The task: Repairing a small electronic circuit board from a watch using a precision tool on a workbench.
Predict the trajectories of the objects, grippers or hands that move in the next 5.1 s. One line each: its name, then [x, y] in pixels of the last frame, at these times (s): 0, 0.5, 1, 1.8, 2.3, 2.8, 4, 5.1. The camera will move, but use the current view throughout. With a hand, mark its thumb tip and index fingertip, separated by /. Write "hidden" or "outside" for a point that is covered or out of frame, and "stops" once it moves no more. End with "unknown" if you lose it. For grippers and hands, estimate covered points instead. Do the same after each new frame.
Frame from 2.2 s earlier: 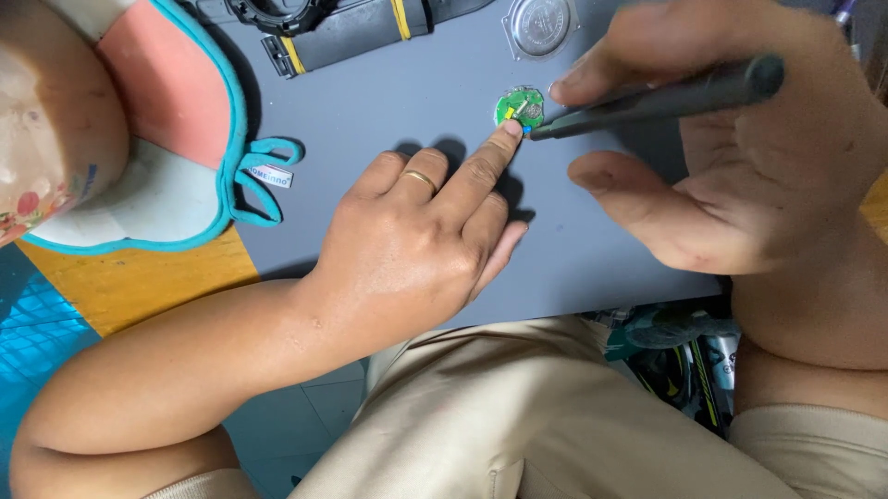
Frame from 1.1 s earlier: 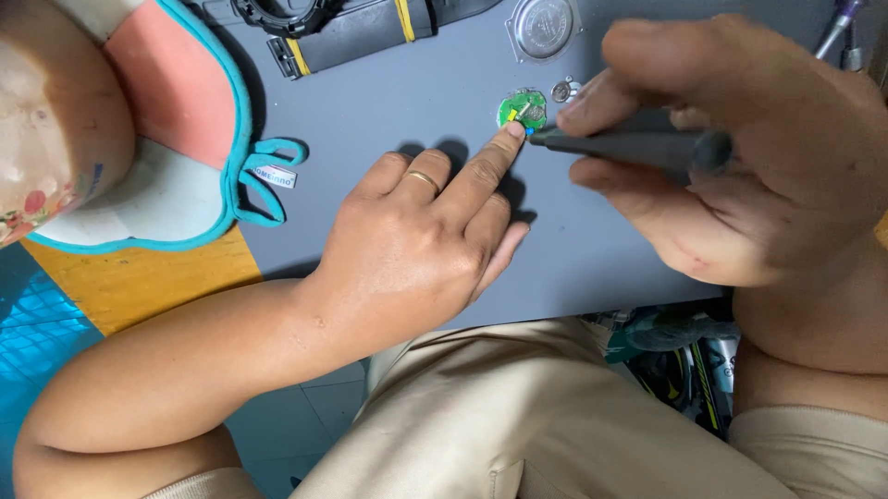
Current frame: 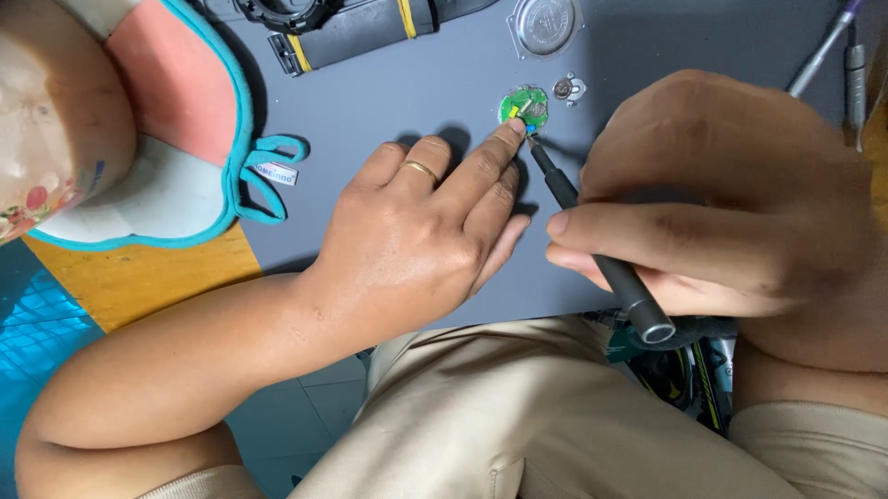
black precision screwdriver: [599, 243] [647, 196] [657, 120] [717, 69] [789, 36] [710, 119] hidden hidden
round green circuit board: [523, 109] [523, 109] [523, 109] [524, 110] [526, 130] [528, 161] [505, 111] [501, 115]
silver screwdriver with purple band and wide cap: [824, 50] [824, 50] [824, 50] [824, 50] [824, 50] [824, 50] [648, 105] [617, 127]
left hand: [530, 215]/[502, 172] [530, 214]/[501, 173] [529, 215]/[504, 174] [529, 214]/[505, 178] [524, 186]/[541, 138] [520, 168]/[541, 133] [491, 127]/[518, 49] [492, 118]/[508, 66]
right hand: [557, 250]/[561, 216] [588, 212]/[578, 167] [596, 135]/[617, 64] [631, 94]/[648, 66] [712, 12]/[762, 49] [677, 142]/[720, 96] [606, 118]/[634, 88] [561, 141]/[608, 113]

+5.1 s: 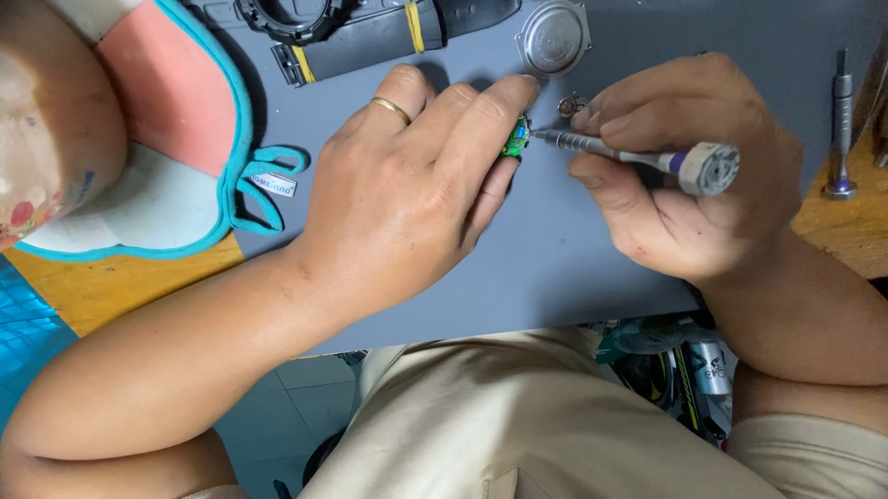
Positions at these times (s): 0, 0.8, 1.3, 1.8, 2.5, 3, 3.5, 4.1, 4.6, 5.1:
silver screwdriver with purple band and wide cap: [631, 154] [631, 129] [608, 164] [620, 158] [621, 161] [621, 151] [614, 153] stops
right hand: [573, 163]/[620, 138] [608, 140]/[654, 63] [579, 152]/[611, 139] [599, 157]/[621, 102] [575, 155]/[631, 98] [601, 149]/[707, 30] [593, 162]/[673, 132] [560, 164]/[653, 153] [581, 149]/[665, 133] [573, 160]/[659, 133]

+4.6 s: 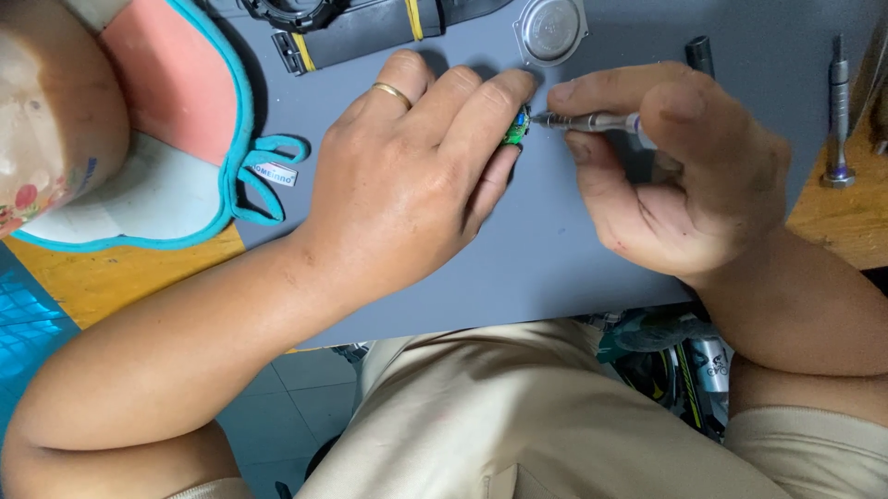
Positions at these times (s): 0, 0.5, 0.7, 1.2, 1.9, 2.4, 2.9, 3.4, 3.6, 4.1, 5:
black precision screwdriver: [701, 57] [701, 57] [701, 57] [701, 57] [701, 57] [701, 57] [659, 137] [645, 206] [679, 169] hidden hidden
round green circuit board: [516, 125] [518, 126] [519, 125] [535, 131] [521, 124] [516, 118] [507, 110] [501, 102] [505, 104] stops
silver screwdriver with purple band and wide cap: [597, 122] [600, 127] [606, 126] [679, 98] [755, 68] [737, 47] [718, 27] stops
left hand: [509, 129]/[521, 79] [511, 133]/[523, 84] [510, 131]/[526, 82] [516, 142]/[557, 88] [514, 128]/[553, 94] [473, 139]/[551, 60] [464, 133]/[521, 55] [484, 119]/[483, 120] [489, 118]/[489, 119] [494, 118]/[487, 115] [496, 121]/[488, 116]
right hand: [576, 134]/[654, 106] [568, 145]/[649, 107] [596, 127]/[677, 97] outside/[801, 24] [697, 56]/[702, 14] [767, 15]/[772, 14] [633, 134]/[655, 87] [667, 233]/[675, 196] [653, 187]/[682, 141] [651, 143]/[694, 101] [653, 148]/[676, 175]

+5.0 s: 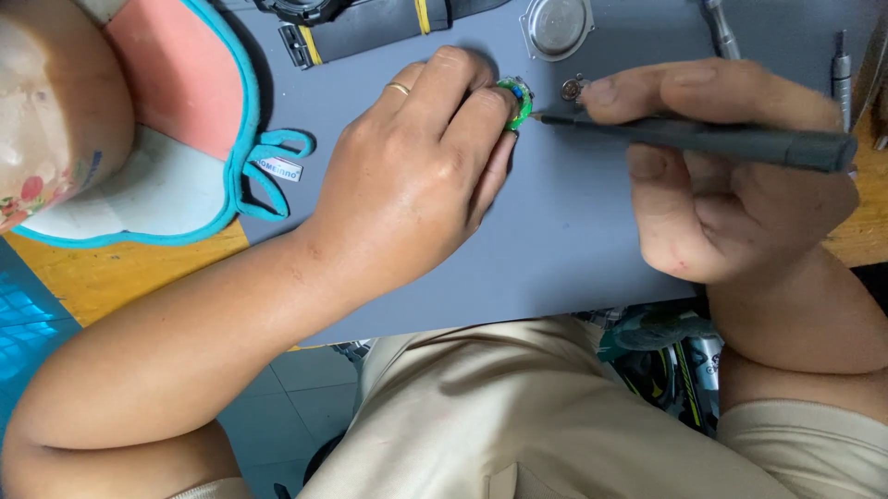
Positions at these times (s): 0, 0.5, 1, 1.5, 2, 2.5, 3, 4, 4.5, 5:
black precision screwdriver: [694, 136] [704, 132] [694, 134] [674, 156] [683, 138] [699, 121] [689, 125] [704, 136] stops
left hand: [500, 119]/[492, 114] [507, 121]/[499, 114] [509, 118]/[495, 115] [504, 120]/[489, 116] [504, 120]/[491, 115] [509, 125]/[495, 118] [513, 134]/[497, 126] stops
right hand: [653, 145]/[676, 170] [646, 161]/[761, 37] [630, 166]/[759, 39] [618, 171]/[685, 94] [622, 151]/[706, 61] [649, 142]/[747, 38] [649, 153]/[763, 39] [650, 148]/[739, 27] [652, 159]/[763, 22] [649, 144]/outside

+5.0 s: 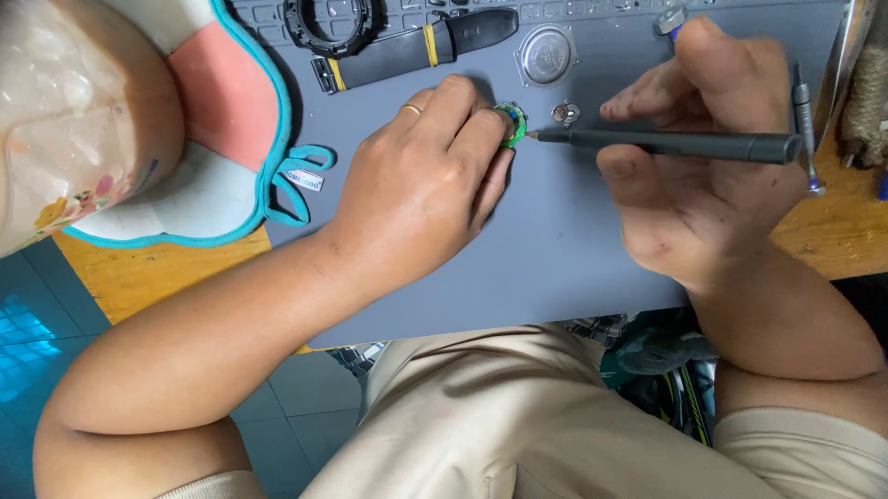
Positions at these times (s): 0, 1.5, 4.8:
black precision screwdriver: [666, 143] [677, 116] [782, 56]
round green circuit board: [509, 125] [509, 117] [537, 129]
left hand: [501, 148]/[486, 141] [496, 144]/[508, 131] [497, 151]/[557, 83]
right hand: [617, 153]/[701, 30] [633, 138]/[722, 20] [719, 94]/[823, 18]

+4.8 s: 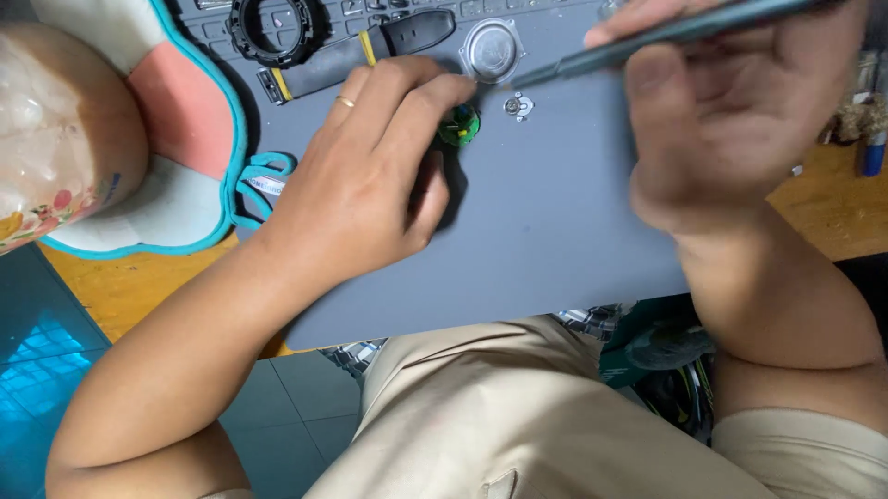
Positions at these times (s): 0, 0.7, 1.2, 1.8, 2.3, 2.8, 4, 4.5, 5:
black precision screwdriver: [666, 37] [591, 87] [583, 97] [544, 166] [558, 150] [571, 135] [583, 139] [571, 152] [569, 150]
left hand: [426, 149]/[470, 79] [438, 137]/[452, 68] [435, 138]/[448, 69] [438, 141]/[451, 72] [443, 159]/[455, 84] [450, 166]/[461, 93] [477, 316]/[465, 318] [480, 330]/[472, 326] [472, 350]/[483, 344]
right hand: [615, 80]/outside [556, 105]/[615, 46] [546, 118]/[610, 60] [491, 172]/[528, 141] [529, 153]/[528, 118] [541, 150]/[556, 70] [544, 145]/[557, 91] [540, 161]/[546, 107] [537, 156]/[543, 108]

